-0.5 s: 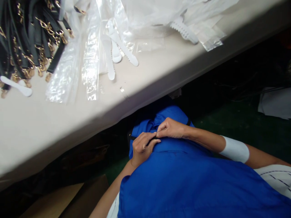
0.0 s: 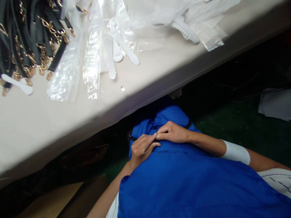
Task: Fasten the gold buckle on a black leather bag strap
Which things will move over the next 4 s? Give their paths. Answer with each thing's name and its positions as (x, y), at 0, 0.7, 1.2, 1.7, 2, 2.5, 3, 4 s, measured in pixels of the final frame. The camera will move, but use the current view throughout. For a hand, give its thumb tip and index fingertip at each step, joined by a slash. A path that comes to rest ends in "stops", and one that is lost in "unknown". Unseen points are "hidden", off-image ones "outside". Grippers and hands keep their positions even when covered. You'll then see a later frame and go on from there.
left hand: (159, 144)/(159, 134) (157, 143)/(155, 138) (154, 142)/(156, 136) (154, 140)/(155, 136) (155, 141)/(154, 137) (154, 139)/(149, 129) (155, 140)/(155, 136) (157, 139)/(159, 134)

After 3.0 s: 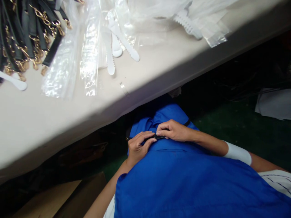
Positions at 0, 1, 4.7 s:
left hand: (154, 139)/(154, 135) (157, 138)/(158, 132) (97, 125)/(96, 128)

